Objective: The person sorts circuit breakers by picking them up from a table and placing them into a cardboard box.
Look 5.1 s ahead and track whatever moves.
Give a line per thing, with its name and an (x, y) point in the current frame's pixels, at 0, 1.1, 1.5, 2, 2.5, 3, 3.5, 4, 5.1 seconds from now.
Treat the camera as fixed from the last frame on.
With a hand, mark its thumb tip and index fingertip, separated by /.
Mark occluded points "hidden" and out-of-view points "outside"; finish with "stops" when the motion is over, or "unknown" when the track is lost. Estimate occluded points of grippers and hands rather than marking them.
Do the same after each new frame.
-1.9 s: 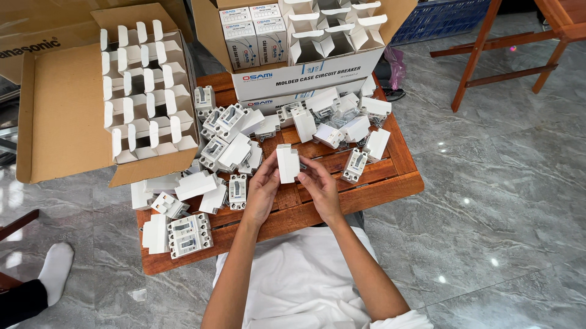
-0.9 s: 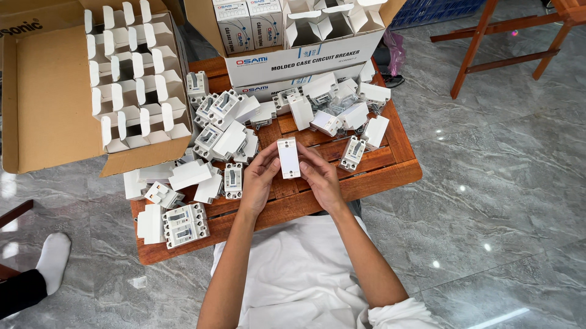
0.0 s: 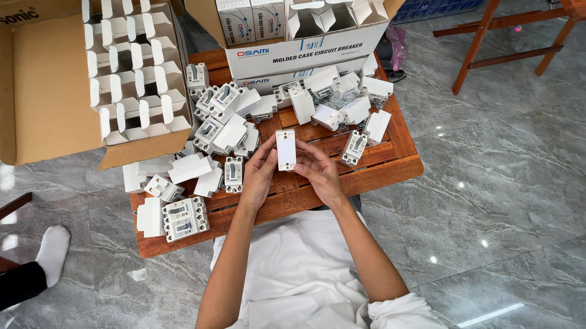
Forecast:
white circuit breaker: (286, 150) (290, 146) (293, 145) (292, 144) (295, 145) (287, 131) (288, 135) (282, 136) (281, 137)
left hand: (275, 150)/(276, 133) (279, 152)/(277, 134) (284, 156)/(276, 132) (288, 160)/(280, 138) (289, 157)/(283, 134) (282, 139)/(276, 119) (284, 146)/(274, 123) (276, 144)/(270, 123) (270, 140)/(269, 123)
right hand: (295, 166)/(297, 141) (305, 157)/(303, 140) (308, 154)/(304, 136) (306, 154)/(303, 137) (307, 150)/(301, 134) (297, 133)/(290, 120) (302, 134)/(291, 127) (292, 141)/(289, 126) (297, 139)/(292, 127)

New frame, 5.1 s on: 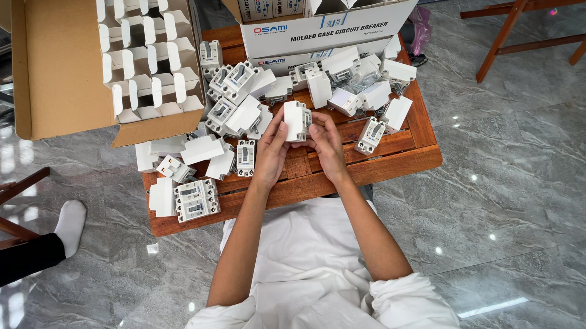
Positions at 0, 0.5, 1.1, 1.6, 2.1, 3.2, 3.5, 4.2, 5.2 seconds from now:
white circuit breaker: (297, 122) (302, 120) (303, 119) (300, 120) (298, 131) (306, 126) (308, 127) hidden (296, 150)
small white product box: outside outside outside outside outside outside outside (312, 146) (304, 146)
left hand: (285, 124)/(284, 106) (289, 124)/(291, 105) (290, 125)/(289, 106) (304, 135)/(286, 103) (306, 142)/(299, 114) (351, 22)/(319, 10) outside (319, 168)/(292, 132) (313, 167)/(289, 139)
right hand: (313, 125)/(309, 112) (323, 120)/(312, 114) (325, 117)/(313, 113) (317, 123)/(312, 105) (313, 130)/(306, 114) (306, 138)/(313, 115) (307, 138)/(314, 116) (318, 166)/(336, 135) (294, 161)/(299, 149)

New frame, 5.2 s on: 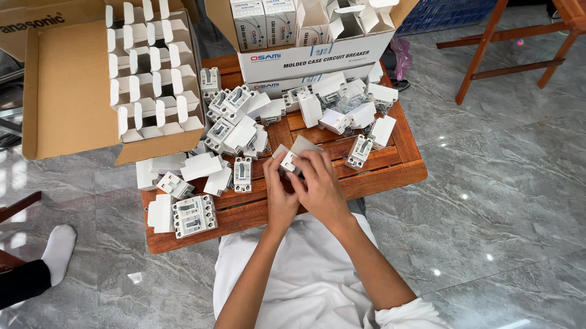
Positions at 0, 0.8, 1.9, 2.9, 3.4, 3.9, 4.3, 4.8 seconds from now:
left hand: (307, 180)/(283, 153) (312, 177)/(284, 154) (311, 179)/(281, 152) (307, 178)/(292, 163) (304, 180)/(273, 153) (305, 181)/(282, 156) (302, 180)/(281, 159) (298, 177)/(277, 148)
right hand: (289, 172)/(293, 161) (346, 137)/(350, 137) (309, 170)/(296, 170) (305, 179)/(302, 164) (291, 175)/(293, 165) (293, 171)/(289, 165) (283, 169)/(285, 166) (297, 170)/(292, 145)

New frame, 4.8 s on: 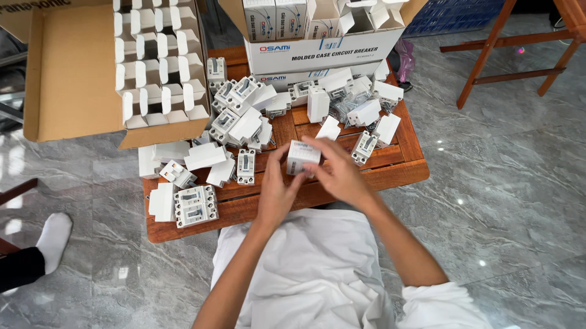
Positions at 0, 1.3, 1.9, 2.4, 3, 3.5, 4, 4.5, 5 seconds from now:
small white product box: (302, 158) (262, 25) (266, 31) stops
white circuit breaker: (197, 214) (197, 214) (197, 214) (234, 216) (313, 149) (303, 157) (311, 151) (317, 142) (305, 142)
left hand: (306, 174)/(286, 145) (260, 73)/(255, 50) (199, 237)/(175, 218) (238, 232)/(226, 232) (313, 163)/(294, 133) (292, 134)/(309, 128) (306, 155)/(299, 132) (288, 144)/(308, 139) (296, 152)/(304, 143)
right hand: (306, 167)/(302, 142) (272, 35)/(269, 35) (216, 217)/(213, 201) (245, 222)/(237, 201) (325, 161)/(329, 144) (304, 168)/(316, 142) (330, 148)/(332, 136) (315, 146)/(317, 132) (301, 156)/(299, 150)

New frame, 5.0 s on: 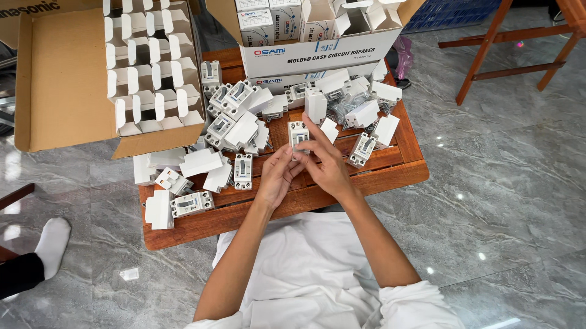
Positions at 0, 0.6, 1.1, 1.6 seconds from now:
white circuit breaker: (299, 139) (284, 147) stops
left hand: (291, 149)/(298, 140) (271, 142)/(288, 140) (269, 140)/(283, 137) (269, 142)/(282, 134)
right hand: (294, 154)/(292, 148) (283, 166)/(293, 140) (285, 163)/(290, 138) (288, 158)/(289, 135)

